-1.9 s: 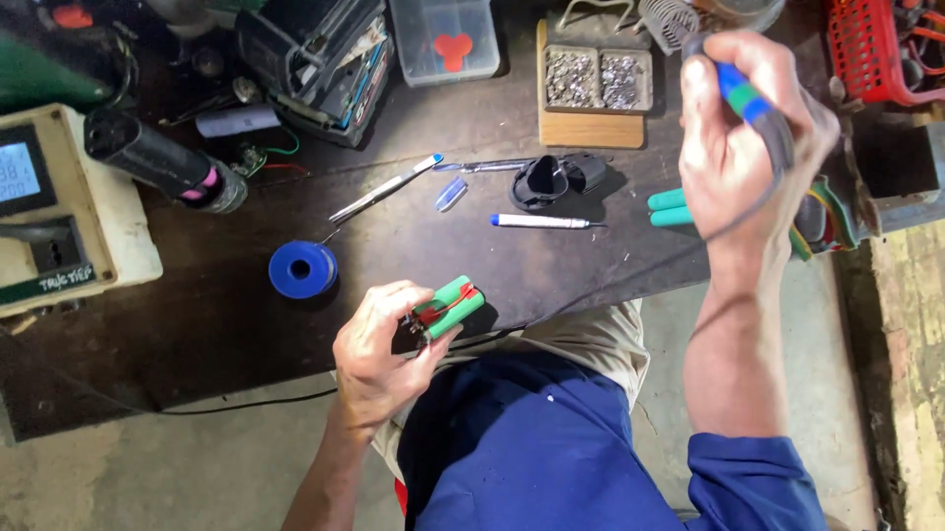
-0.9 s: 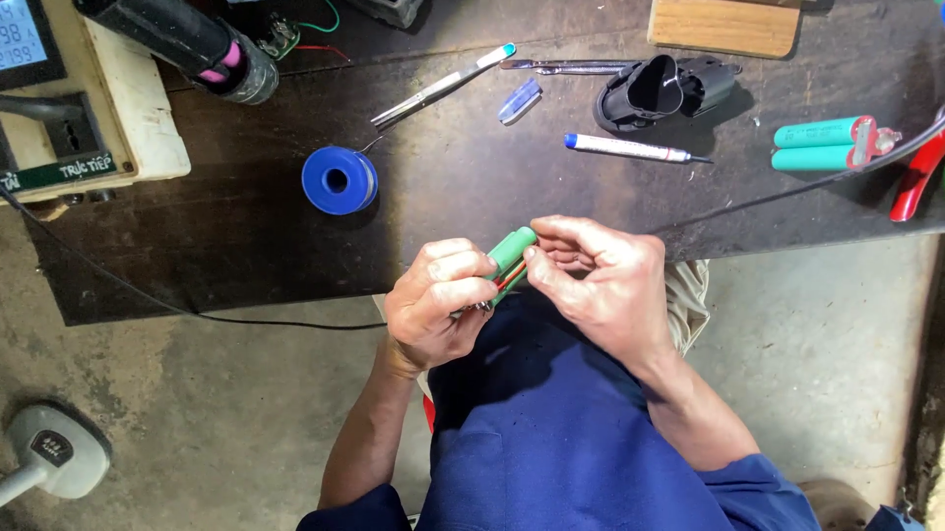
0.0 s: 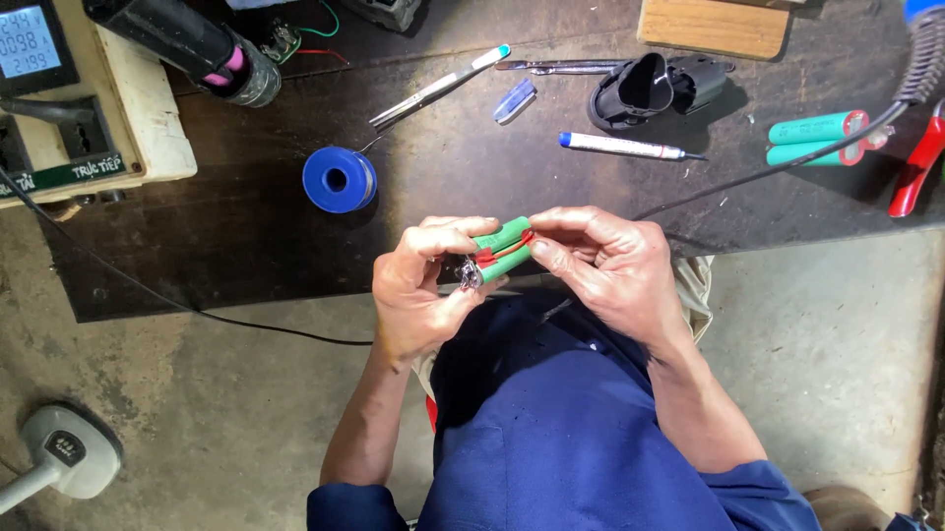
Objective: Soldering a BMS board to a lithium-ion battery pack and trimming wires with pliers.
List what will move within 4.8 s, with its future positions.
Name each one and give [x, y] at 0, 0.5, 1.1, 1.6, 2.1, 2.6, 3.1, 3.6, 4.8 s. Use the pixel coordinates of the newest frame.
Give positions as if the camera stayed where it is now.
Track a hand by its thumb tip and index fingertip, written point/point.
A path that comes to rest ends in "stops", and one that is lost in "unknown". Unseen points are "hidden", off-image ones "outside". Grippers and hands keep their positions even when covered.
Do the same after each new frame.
green battery pack with BMS board: [496, 252] [490, 235] [513, 236] [515, 244] [515, 249] [511, 245] [503, 239] [509, 237] [508, 251]
left hand: [506, 274]/[476, 250] [514, 252]/[480, 198] [502, 262]/[481, 196] [485, 259]/[488, 224] [492, 246]/[497, 215] [474, 240]/[483, 236] [449, 271]/[458, 251] [458, 268]/[461, 238] [490, 258]/[483, 225]
right hand: [534, 248]/[534, 222] [530, 243]/[541, 209] [506, 260]/[529, 202] [491, 255]/[510, 207] [518, 259]/[515, 208] [489, 260]/[507, 215] [503, 258]/[524, 211] [510, 258]/[537, 211] [499, 289]/[522, 208]

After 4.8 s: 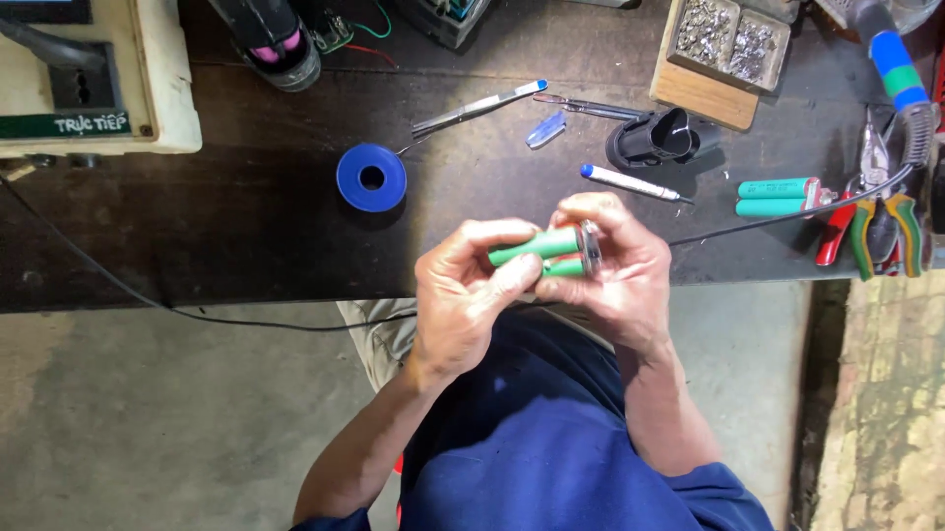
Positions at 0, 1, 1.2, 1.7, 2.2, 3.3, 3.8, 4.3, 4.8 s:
green battery pack with BMS board: [546, 254] [519, 245] [517, 254] [520, 267] [531, 244] [534, 221] [540, 222] [539, 227] [531, 234]
black-handled screwdriver: [883, 233] [883, 233] [883, 233] [883, 233] [883, 233] [883, 233] [907, 214] [932, 195] hidden
left hand: [532, 259]/[527, 227] [521, 259]/[504, 231] [511, 261]/[498, 233] [516, 276]/[505, 249] [526, 264]/[502, 243] [564, 232]/[558, 193] [565, 220]/[562, 218] [570, 222]/[567, 213] [562, 232]/[558, 222]
right hand: [530, 291]/[559, 216] [540, 280]/[579, 189] [545, 278]/[551, 219] [556, 288]/[556, 242] [531, 305]/[603, 172] [830, 232]/[928, 203] [834, 221]/outside [862, 223]/[886, 241] [915, 215]/[908, 216]

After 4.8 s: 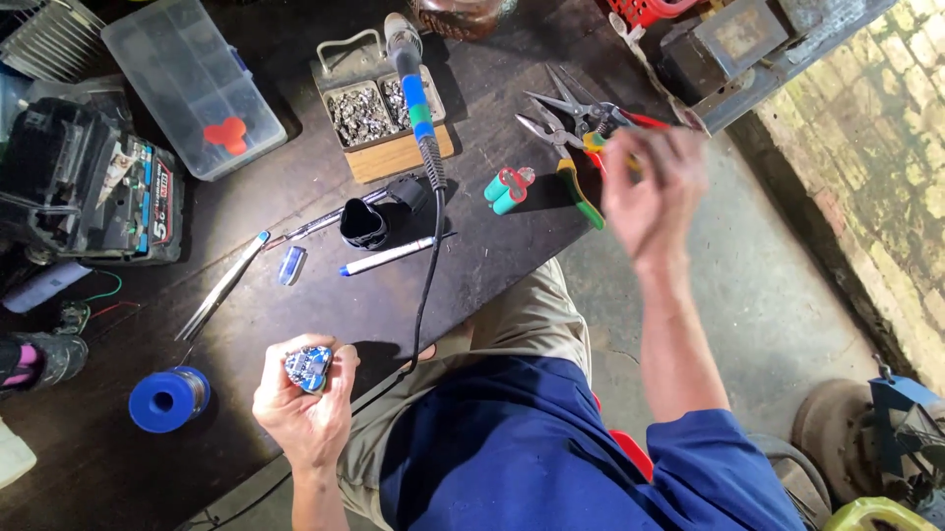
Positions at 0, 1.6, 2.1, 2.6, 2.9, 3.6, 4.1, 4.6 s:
green battery pack with BMS board: [309, 369] [316, 367] [299, 375] [313, 370] [312, 373] [308, 371] [318, 388] [319, 421]
red-handled snips: [598, 118] [598, 118] [624, 122] [651, 126] [680, 119] [673, 188] [594, 371] [518, 413]
left hand: [342, 344]/[327, 343] [348, 351]/[322, 357] [327, 355]/[307, 358] [341, 349]/[323, 351] [342, 350]/[327, 347] [345, 353]/[317, 360] [352, 365]/[329, 373] [349, 395]/[329, 404]
right hand: [617, 138]/[614, 141] [594, 168]/[600, 117] unknown

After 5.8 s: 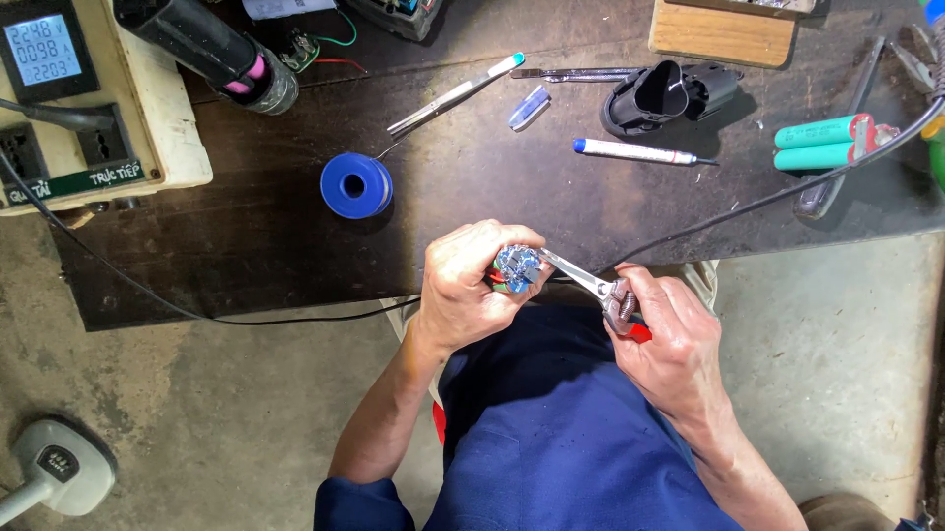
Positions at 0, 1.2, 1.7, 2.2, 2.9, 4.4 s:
green battery pack with BMS board: [514, 270] [558, 278] [542, 265] [506, 266] [522, 281] [516, 276]
red-handled snips: [610, 295] [634, 307] [712, 340] [671, 315] [625, 311] [611, 313]
left hand: [548, 260]/[543, 248] [580, 273]/[577, 260] [584, 294]/[555, 253] [548, 300]/[533, 239] [536, 277]/[555, 228] [551, 305]/[556, 250]
right hand: [618, 293]/[621, 268] [635, 298]/[635, 287] [682, 316]/[692, 307] [646, 303]/[662, 288] [611, 307]/[620, 285] [599, 306]/[610, 291]

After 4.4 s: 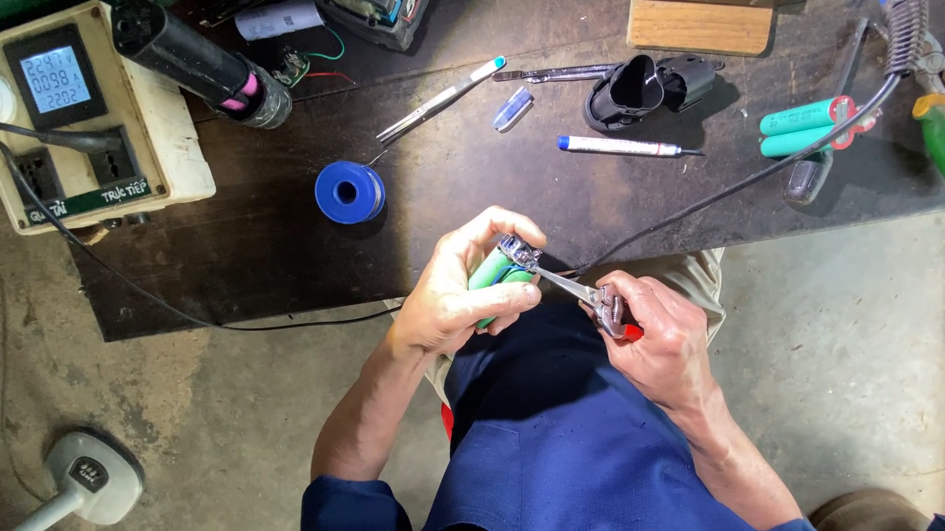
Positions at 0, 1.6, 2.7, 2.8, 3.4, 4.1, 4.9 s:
green battery pack with BMS board: [502, 271] [516, 236] [486, 206] [489, 209] stops
red-handled snips: [602, 305] [866, 339] hidden hidden hidden hidden hidden
left hand: [537, 298]/[541, 244] [540, 246]/[532, 210] [496, 225]/[470, 171] [498, 228]/[467, 177] [463, 232]/[463, 194] [467, 237]/[461, 216] [463, 244]/[466, 229]
right hand: [591, 299]/[600, 284] [821, 294]/[827, 300] unknown

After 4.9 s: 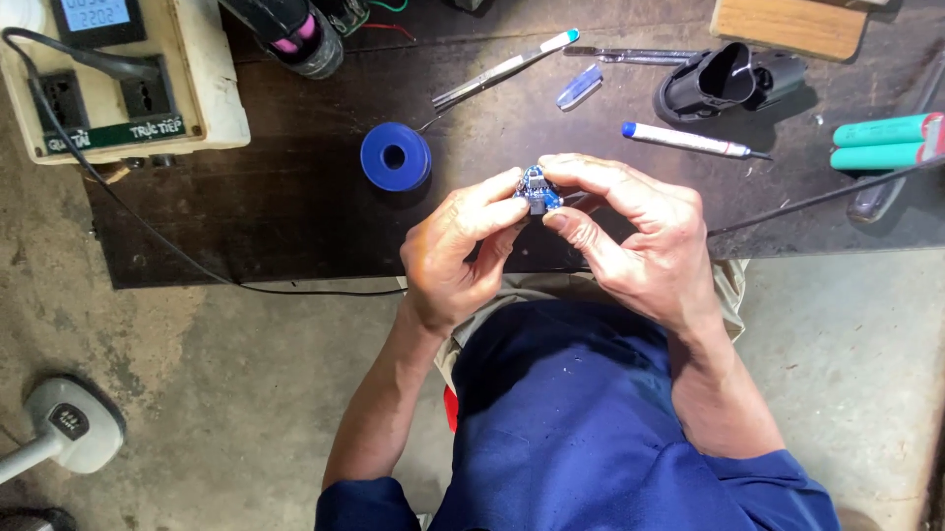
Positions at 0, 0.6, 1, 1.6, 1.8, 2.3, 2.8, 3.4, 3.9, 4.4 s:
teal plastic bin: hidden hidden hidden hidden hidden hidden [414, 243] [412, 256] [425, 263] [420, 275]
left hand: [518, 222]/[524, 206] [522, 228]/[525, 214] [497, 258]/[481, 234] [374, 303]/[373, 299] [449, 255]/[448, 250] [440, 223]/[446, 230] [441, 270]/[439, 255] [409, 277]/[408, 267] [415, 281]/[410, 273] [411, 288]/[411, 283]
right hand: [548, 211]/[548, 175] [551, 214]/[546, 168] [590, 346]/[610, 314] [527, 351]/[527, 344] [517, 362]/[520, 356] [529, 308]/[521, 308] [448, 261]/[446, 247] [462, 220]/[469, 208] [473, 272]/[452, 262] [435, 222]/[443, 199]

